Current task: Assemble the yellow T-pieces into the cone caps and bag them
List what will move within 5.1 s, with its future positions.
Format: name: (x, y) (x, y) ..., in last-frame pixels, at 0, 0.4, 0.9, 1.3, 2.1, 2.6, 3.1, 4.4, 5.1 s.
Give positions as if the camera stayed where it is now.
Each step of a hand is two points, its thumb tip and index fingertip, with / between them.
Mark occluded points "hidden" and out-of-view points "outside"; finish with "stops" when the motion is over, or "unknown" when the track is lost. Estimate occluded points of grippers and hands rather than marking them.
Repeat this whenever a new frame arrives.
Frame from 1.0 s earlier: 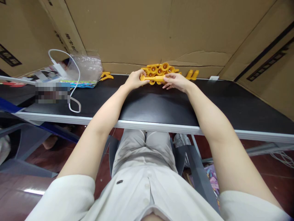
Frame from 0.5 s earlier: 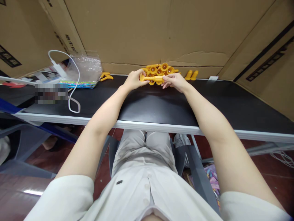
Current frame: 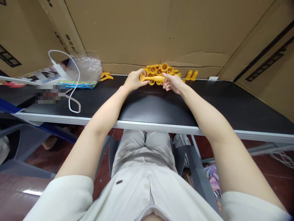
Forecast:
yellow T-piece with cone cap: (155, 79) (155, 78) (155, 79) (155, 79) (186, 57) (181, 59) (170, 55) (172, 63) (172, 63)
left hand: (146, 83)/(145, 77) (146, 83)/(145, 77) (147, 84)/(146, 77) (147, 84)/(146, 77) (145, 82)/(147, 71) (145, 82)/(147, 74) (145, 82)/(147, 74) (138, 79)/(139, 79) (114, 81)/(104, 77)
right hand: (158, 71)/(160, 79) (158, 73)/(160, 79) (156, 74)/(162, 79) (157, 74)/(161, 78) (187, 57)/(188, 58) (176, 59)/(182, 57) (162, 59)/(167, 50) (186, 77)/(188, 72) (188, 77)/(190, 71)

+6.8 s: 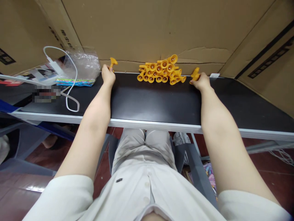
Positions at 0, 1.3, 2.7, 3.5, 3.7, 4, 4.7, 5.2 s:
yellow T-piece: (113, 63) (139, 69) (145, 77) stops
yellow cone cap: (196, 76) (159, 79) (159, 76) stops
left hand: (111, 70)/(111, 67) (139, 60)/(142, 70) (143, 83)/(144, 76) (144, 84)/(142, 76) (144, 84)/(143, 77) (143, 83)/(143, 77) (141, 82)/(144, 76) (141, 81)/(144, 75)
right hand: (190, 83)/(195, 75) (158, 83)/(158, 81) (154, 82)/(156, 74) (152, 74)/(161, 76) (154, 73)/(162, 77) (155, 68)/(159, 78) (153, 74)/(162, 79) (157, 72)/(161, 76)

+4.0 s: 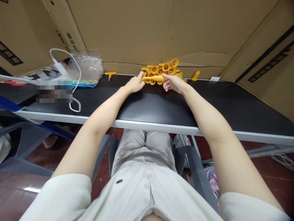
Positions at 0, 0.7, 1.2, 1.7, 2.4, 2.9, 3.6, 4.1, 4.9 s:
yellow T-piece: (147, 79) (147, 79) (147, 79) (147, 77) (149, 79) (150, 79) (150, 78) (150, 78) (157, 39)
yellow cone cap: (159, 79) (158, 80) (160, 79) (160, 77) (161, 79) (161, 81) (162, 79) (163, 81) (170, 46)
left hand: (144, 85)/(144, 79) (142, 84)/(145, 78) (142, 83)/(145, 77) (146, 83)/(147, 77) (146, 83)/(148, 78) (149, 85)/(151, 78) (148, 82)/(150, 76) (149, 82)/(150, 76) (129, 80)/(124, 70)
right hand: (157, 70)/(160, 80) (154, 76)/(163, 81) (158, 75)/(162, 79) (156, 82)/(158, 74) (157, 85)/(160, 85) (155, 86)/(161, 82) (153, 83)/(160, 82) (153, 78)/(161, 81) (168, 41)/(171, 41)

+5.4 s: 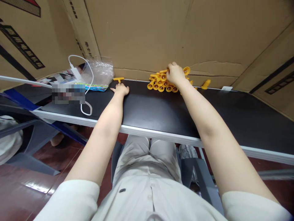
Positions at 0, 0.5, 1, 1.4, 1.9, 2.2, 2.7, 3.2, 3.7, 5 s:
yellow T-piece: (119, 79) (121, 81) (123, 82) (125, 83) (133, 84) (134, 87) (134, 88) (139, 89) (145, 79) (149, 84)
yellow cone cap: (206, 84) (206, 83) (206, 83) (206, 84) (205, 86) (206, 87) (207, 87) (210, 85) (190, 66) (167, 87)
left hand: (128, 87)/(122, 85) (131, 86)/(129, 85) (133, 86)/(131, 86) (137, 87)/(136, 87) (132, 87)/(135, 84) (131, 92)/(134, 85) (131, 91)/(132, 86) (134, 92)/(136, 88) (141, 82)/(144, 77) (146, 87)/(150, 82)
right hand: (168, 71)/(165, 70) (191, 55)/(190, 55) (199, 87)/(202, 83) (197, 88)/(202, 83) (198, 89)/(199, 88) (198, 91)/(199, 89) (196, 92)/(199, 89) (206, 91)/(205, 87) (189, 72)/(189, 64) (166, 94)/(166, 86)

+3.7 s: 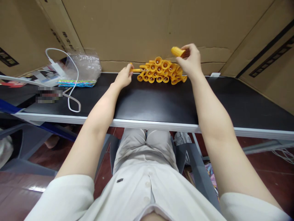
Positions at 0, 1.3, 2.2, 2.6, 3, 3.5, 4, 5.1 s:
yellow T-piece: (135, 70) (140, 75) (142, 78) stops
yellow cone cap: (178, 52) (157, 77) stops
left hand: (131, 74)/(134, 69) (136, 79)/(141, 73) (140, 81)/(141, 78) (140, 81)/(142, 78) (140, 80)/(142, 77) stops
right hand: (178, 59)/(177, 51) (157, 84)/(157, 76) (152, 78)/(159, 77) (151, 71)/(158, 78) (152, 75)/(158, 78) (154, 78)/(159, 78) (157, 64)/(155, 81) (154, 72)/(157, 78)

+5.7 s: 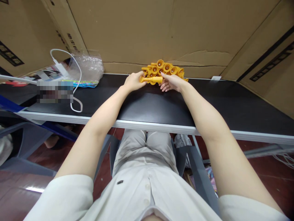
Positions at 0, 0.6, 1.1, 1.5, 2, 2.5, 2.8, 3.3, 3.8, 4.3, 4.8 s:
yellow T-piece: (144, 79) (144, 79) (144, 79) (144, 79) (144, 76) (159, 41) (159, 59) hidden hidden hidden hidden
yellow cone cap: (157, 79) (156, 80) (156, 79) (157, 79) (156, 75) (169, 45) (165, 58) (168, 60) (168, 60) (173, 60) (181, 60)
pile of yellow assembled cones: (162, 72) (162, 72) (162, 72) (162, 72) (162, 72) (162, 72) (162, 72) (162, 72) (163, 73) (168, 73) (176, 74)
left hand: (144, 83)/(145, 78) (144, 83)/(144, 79) (144, 83)/(145, 78) (144, 83)/(144, 78) (144, 83)/(146, 72) (136, 79)/(137, 67) (135, 80)/(136, 71) (142, 79)/(141, 74) unknown
right hand: (157, 68)/(156, 82) (155, 73)/(158, 80) (156, 75)/(159, 80) (156, 74)/(159, 79) (157, 72)/(160, 72) (158, 46)/(161, 36) (160, 65)/(157, 58) (174, 63)/(177, 52) (183, 84)/(182, 78) (186, 85)/(185, 81) (194, 87)/(195, 82)

